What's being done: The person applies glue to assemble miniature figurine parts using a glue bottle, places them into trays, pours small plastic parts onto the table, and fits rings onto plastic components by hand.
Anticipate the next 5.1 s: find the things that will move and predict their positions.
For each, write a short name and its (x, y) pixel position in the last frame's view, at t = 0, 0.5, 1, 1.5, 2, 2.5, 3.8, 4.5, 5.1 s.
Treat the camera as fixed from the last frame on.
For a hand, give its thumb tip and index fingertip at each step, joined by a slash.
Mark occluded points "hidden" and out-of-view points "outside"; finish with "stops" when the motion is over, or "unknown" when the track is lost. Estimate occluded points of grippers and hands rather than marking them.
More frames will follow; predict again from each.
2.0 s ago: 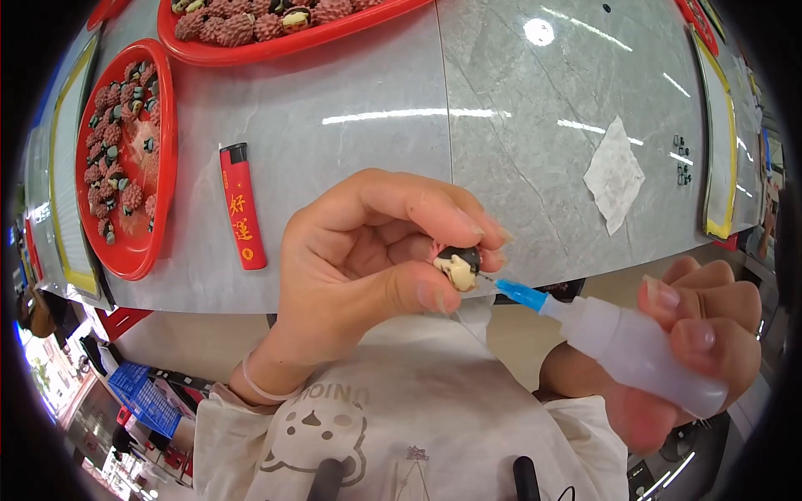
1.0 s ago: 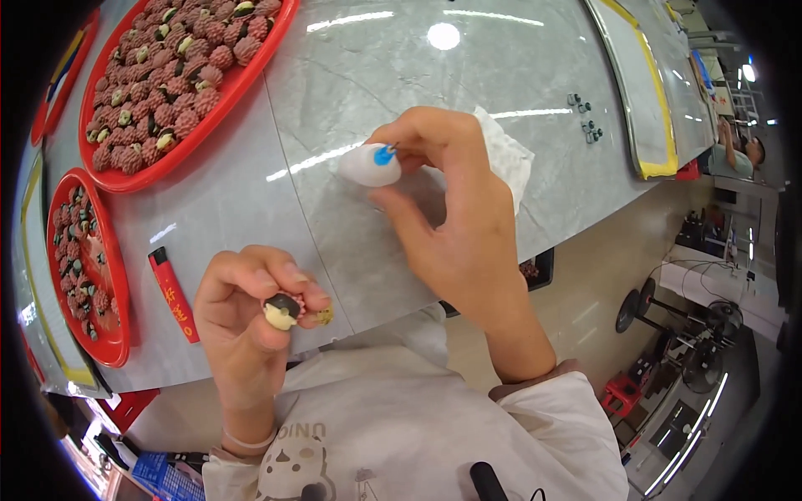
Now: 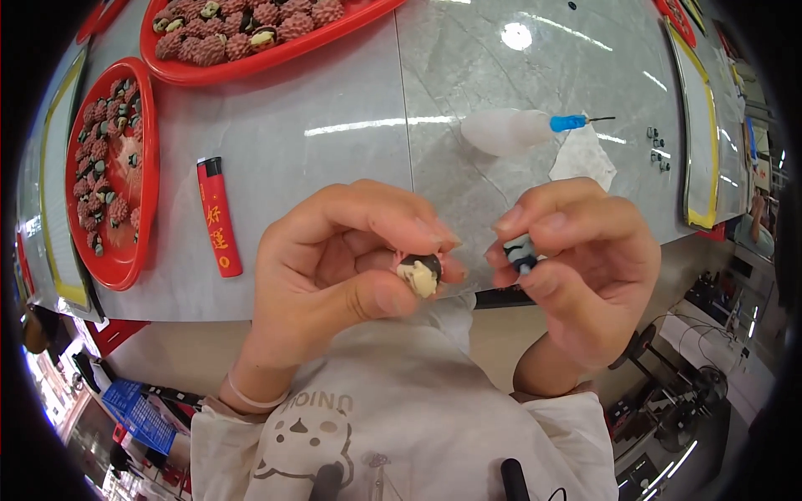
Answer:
glue bottle with blue needle tip: (514, 130) (514, 130) (514, 130) (514, 130) (514, 130) (514, 130) (605, 195) (591, 224) (602, 287)
small grey-blue figurine body: (520, 253) (475, 273) (464, 273) hidden hidden hidden hidden hidden hidden
pink-haired figurine head: hidden hidden hidden hidden hidden hidden (421, 240) (401, 236) (396, 235)
left hand: (405, 313)/(409, 226) (421, 311)/(401, 220) (425, 320)/(405, 244) (91, 189)/(82, 135) (223, 61)/(203, 45) (235, 38)/(220, 23) (417, 258)/(432, 213) (391, 243)/(410, 196) (387, 241)/(401, 194)
right hand: (546, 276)/(540, 232) (465, 304)/(509, 262) (434, 323)/(491, 269) (533, 379)/(543, 270) (617, 215)/(606, 180) (614, 183)/(611, 155) (642, 211)/(622, 146) (661, 283)/(618, 178) (613, 376)/(657, 245)

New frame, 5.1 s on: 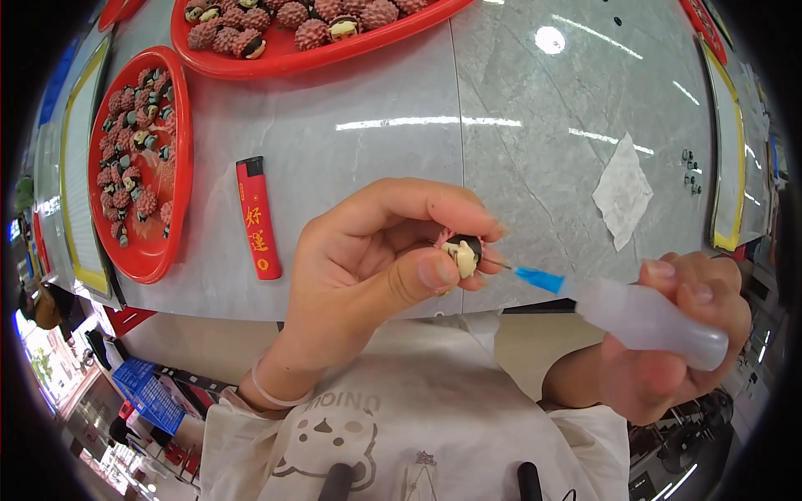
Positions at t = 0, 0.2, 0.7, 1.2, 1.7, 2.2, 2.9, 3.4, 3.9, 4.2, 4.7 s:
glue bottle with blue needle tip: (644, 318) (669, 228) (589, 174) stops
pink-haired figurine head: (460, 254) (471, 255) (455, 257) (457, 258) (472, 270) (479, 273) (476, 262) (204, 208) (121, 191) hidden hidden
small grey-blue figurine body: hidden hidden hidden (691, 186) (531, 278) (511, 274) (498, 268) (282, 345) (134, 195) hidden hidden
left hand: (458, 263)/(461, 210) (470, 264)/(464, 218) (442, 268)/(442, 221) (448, 273)/(447, 221) (476, 294)/(453, 215) (479, 316)/(460, 235) (494, 299)/(471, 226) (274, 379)/(241, 261) (113, 199)/(101, 168) (144, 182)/(117, 145) (147, 224)/(123, 178)
right hand: (642, 397)/(692, 279) (666, 280)/(685, 221) (667, 186)/(681, 167) (698, 197)/(705, 183) (521, 308)/(552, 273) (498, 302)/(541, 273) (476, 312)/(517, 274) (532, 309)/(541, 268) (574, 268)/(562, 244) (571, 255)/(560, 233) (575, 248)/(564, 226)

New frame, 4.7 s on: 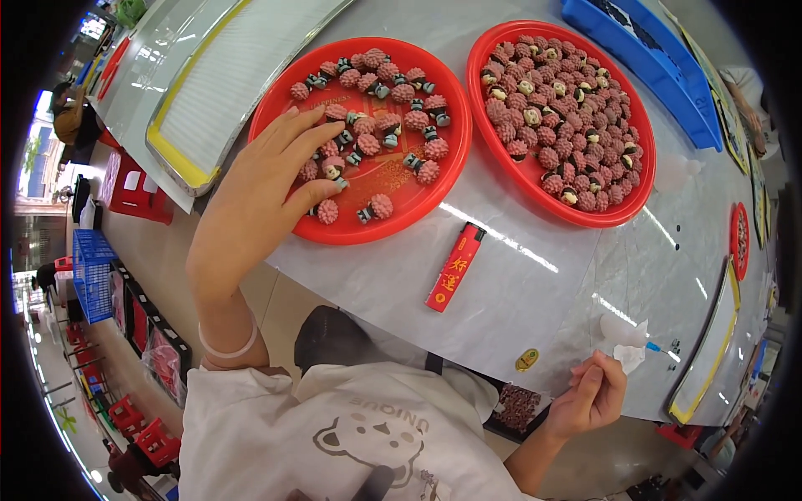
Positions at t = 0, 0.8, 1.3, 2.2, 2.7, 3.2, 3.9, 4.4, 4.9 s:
left hand: (331, 183)/(337, 126) (300, 256)/(298, 224) unknown

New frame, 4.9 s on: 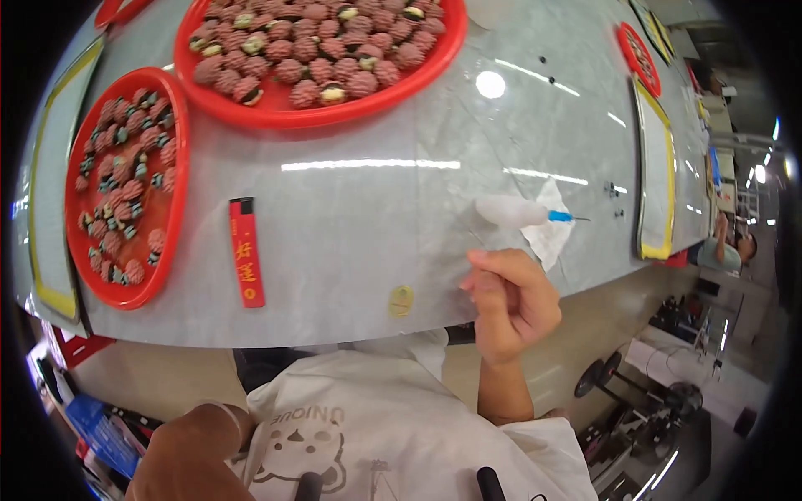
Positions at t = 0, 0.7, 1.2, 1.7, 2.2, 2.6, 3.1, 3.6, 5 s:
right hand: (488, 272)/(481, 255) (492, 270)/(485, 253) (492, 268)/(484, 253) (488, 270)/(489, 247) (491, 268)/(490, 247) (490, 267)/(490, 248) (491, 267)/(491, 248) (487, 268)/(486, 246) (497, 262)/(496, 240)

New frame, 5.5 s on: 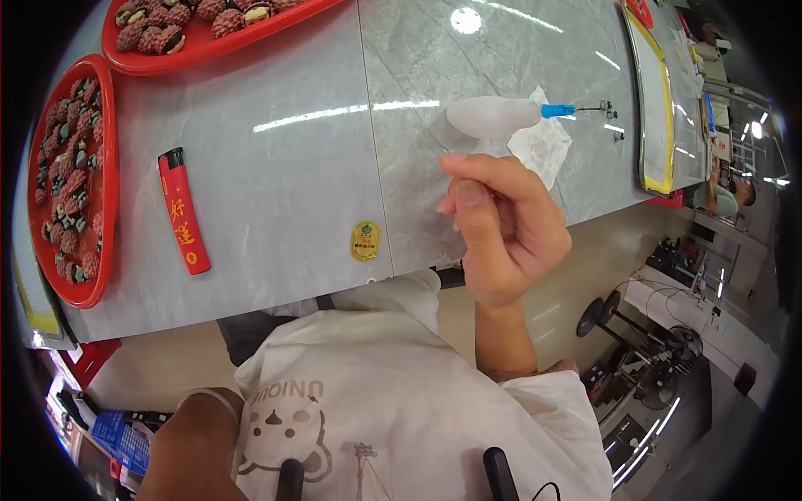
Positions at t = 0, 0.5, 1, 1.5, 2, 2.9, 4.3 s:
right hand: (471, 186)/(458, 163) (468, 183)/(455, 160) (471, 184)/(459, 161) (484, 195)/(478, 166) (495, 182)/(479, 156) (499, 178)/(487, 155) (508, 209)/(498, 190)

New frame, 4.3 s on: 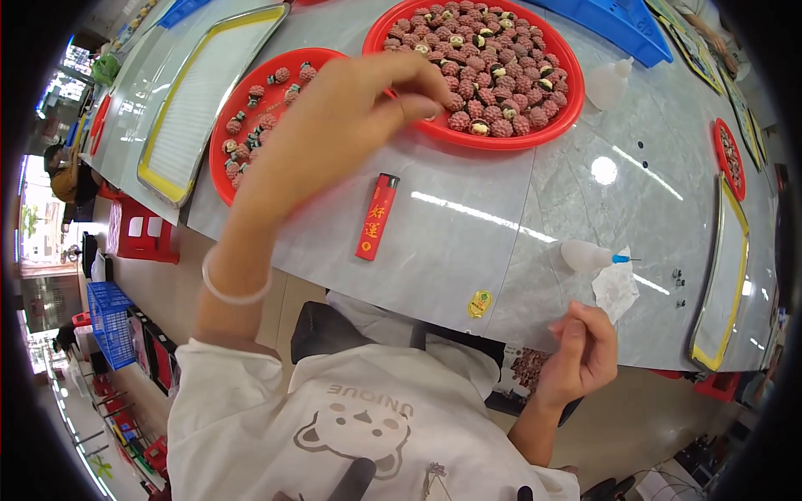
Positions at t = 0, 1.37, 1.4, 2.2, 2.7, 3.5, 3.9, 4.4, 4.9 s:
glue bottle with blue needle tip: (588, 257) (608, 300) (607, 300) (563, 347) (625, 328) (576, 236) stops
pink-haired figurine head: (430, 110) (483, 262) (485, 263) (485, 265) (481, 260) (471, 261) (478, 261) (486, 277) (492, 282)
small grey-blue figurine body: hidden hidden hidden hidden hidden hidden (680, 280) (548, 305) (513, 298)
left hand: (430, 117)/(437, 107) (481, 268)/(492, 238) (481, 267)/(492, 238) (485, 267)/(489, 246) (475, 264)/(481, 239) (466, 263)/(466, 240) (470, 266)/(473, 241) (486, 277)/(484, 253) (490, 284)/(489, 255)
right hand: (577, 321)/(576, 305) (630, 320)/(639, 277) (633, 322)/(640, 278) (531, 422)/(614, 343) (629, 358)/(676, 318) (667, 274)/(677, 258) (682, 290)/(694, 277) (540, 322)/(563, 293) (511, 317)/(535, 290)

